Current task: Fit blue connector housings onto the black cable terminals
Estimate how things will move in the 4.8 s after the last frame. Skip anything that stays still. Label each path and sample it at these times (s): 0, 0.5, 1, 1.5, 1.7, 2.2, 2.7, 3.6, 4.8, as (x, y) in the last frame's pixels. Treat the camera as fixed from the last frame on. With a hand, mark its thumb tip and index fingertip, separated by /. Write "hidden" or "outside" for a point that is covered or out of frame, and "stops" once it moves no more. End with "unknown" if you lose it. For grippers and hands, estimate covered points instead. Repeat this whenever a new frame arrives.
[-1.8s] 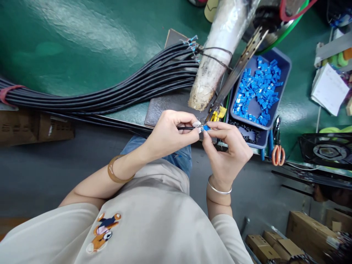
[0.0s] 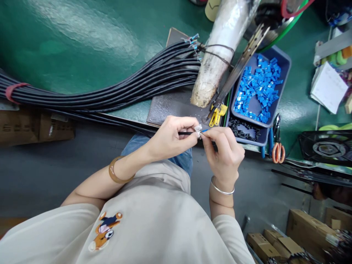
black cable: (129, 127) (129, 127) (135, 124) (134, 123) (133, 123) (133, 123) (134, 122) (125, 132) (125, 129)
blue connector housing: (206, 131) (207, 131) (209, 125) (210, 122) (209, 123) (209, 124) (210, 122) (207, 146) (209, 134)
left hand: (197, 138)/(195, 142) (199, 136)/(197, 138) (201, 127)/(199, 130) (201, 124)/(200, 126) (202, 124)/(201, 127) (202, 128)/(199, 133) (201, 125)/(201, 128) (198, 150)/(187, 158) (198, 138)/(197, 143)
right hand: (203, 137)/(203, 137) (239, 140)/(255, 133) (209, 134)/(212, 134) (211, 131)/(210, 131) (210, 132)/(211, 134) (209, 133)/(210, 135) (209, 131)/(210, 133) (229, 142)/(233, 144) (214, 141)/(217, 130)

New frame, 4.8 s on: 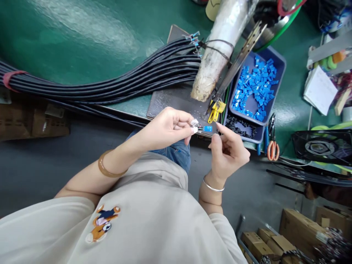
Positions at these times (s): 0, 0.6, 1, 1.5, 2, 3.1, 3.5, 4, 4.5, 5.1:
black cable: (125, 121) (125, 120) (126, 121) (125, 122) (126, 122) (129, 119) (131, 118) (132, 117) (128, 119) (127, 119)
blue connector housing: (208, 128) (204, 121) (205, 126) (205, 129) (207, 130) (206, 121) (210, 114) (207, 116) (207, 126) (207, 124)
thin metal pick: hidden hidden hidden hidden hidden (207, 128) (208, 122) (208, 123) (214, 125) (210, 123)
left hand: (197, 132)/(196, 137) (195, 124)/(194, 131) (195, 131)/(195, 136) (194, 132)/(195, 138) (198, 133)/(194, 138) (199, 123)/(193, 130) (202, 117)/(199, 123) (199, 118)/(198, 124) (197, 130)/(193, 134) (199, 128)/(200, 132)
right hand: (212, 135)/(216, 125) (202, 137)/(199, 127) (204, 134)/(208, 124) (203, 136)/(200, 129) (214, 131)/(211, 131) (205, 133)/(206, 134) (208, 128)/(209, 130) (208, 130)/(208, 131) (213, 130)/(212, 126) (215, 129)/(216, 130)

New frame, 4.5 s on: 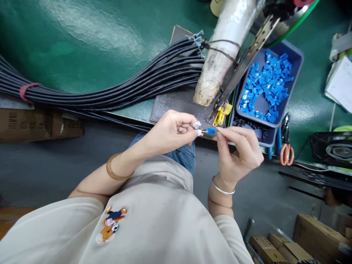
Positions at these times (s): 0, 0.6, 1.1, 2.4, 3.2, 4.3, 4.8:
blue connector housing: (211, 131) (212, 129) (212, 120) (210, 125) (212, 128) (210, 124) (207, 151)
thin metal pick: (219, 130) (215, 128) (212, 126) hidden (235, 136) hidden (226, 130)
left hand: (200, 135)/(196, 139) (202, 134)/(204, 137) (204, 123)/(204, 128) (204, 129)/(202, 130) (204, 131)/(202, 135) (209, 126)/(200, 131) (201, 150)/(200, 154)
right hand: (217, 135)/(216, 131) (220, 135)/(221, 136) (212, 133)/(212, 134) (213, 135)/(215, 135) (252, 150)/(271, 145) (209, 133)/(211, 135) (238, 144)/(245, 143)

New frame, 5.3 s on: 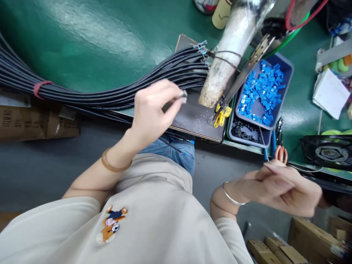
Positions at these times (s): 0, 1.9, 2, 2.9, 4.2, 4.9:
black cable: hidden (136, 118) (134, 118) (145, 123) (138, 122) (142, 122)
thin metal pick: (264, 145) hidden (258, 103) (228, 138) hidden hidden
left hand: (186, 103)/(186, 105) (188, 120)/(190, 121) (193, 120)/(199, 119) (204, 136)/(199, 139) (203, 132)/(200, 128) (204, 134)/(200, 132)

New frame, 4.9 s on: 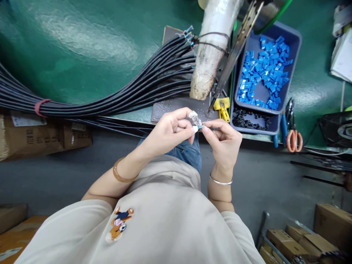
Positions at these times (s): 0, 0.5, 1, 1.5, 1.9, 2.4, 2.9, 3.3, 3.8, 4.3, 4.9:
thin metal pick: hidden hidden hidden hidden hidden hidden hidden hidden hidden (213, 131) (253, 106)
left hand: (200, 128)/(196, 127) (201, 133)/(196, 130) (198, 133)/(193, 136) (201, 136)/(194, 138) (203, 138)/(198, 140) (204, 133)/(200, 138) (203, 131)/(201, 134) (203, 131)/(202, 134) (202, 130)/(203, 132) (198, 138)/(194, 135) (188, 155)/(192, 167)
right hand: (203, 127)/(203, 125) (203, 130)/(203, 131) (209, 130)/(208, 128) (203, 135)/(201, 134) (211, 131)/(212, 131) (210, 135)/(209, 131) (210, 130)/(212, 128) (209, 129)/(211, 128) (210, 127)/(210, 126) (205, 134)/(204, 130) (253, 144)/(256, 138)

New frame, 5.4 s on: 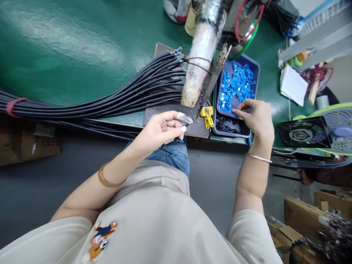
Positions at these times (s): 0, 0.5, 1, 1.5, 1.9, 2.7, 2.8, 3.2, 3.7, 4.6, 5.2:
black cable: (122, 130) (116, 130) (130, 129) (132, 129) (135, 127) stops
blue connector housing: hidden (240, 107) (204, 128) (197, 130) (198, 122) (199, 117) stops
left hand: (189, 129)/(187, 125) (194, 130)/(187, 132) (193, 130)/(187, 133) (193, 131)/(191, 130) (191, 126)/(190, 129) (191, 121)/(192, 125) (191, 121)/(192, 124) (192, 121)/(191, 125) (191, 120)/(191, 125) (193, 123)/(192, 125) (193, 121)/(189, 126)
right hand: (235, 111)/(238, 112) (244, 105)/(245, 105) (205, 135)/(207, 134) (203, 135)/(204, 134) (200, 131)/(202, 133) (200, 126)/(202, 129) (200, 126)/(202, 129) (201, 126)/(202, 129) (199, 126)/(200, 128) stops

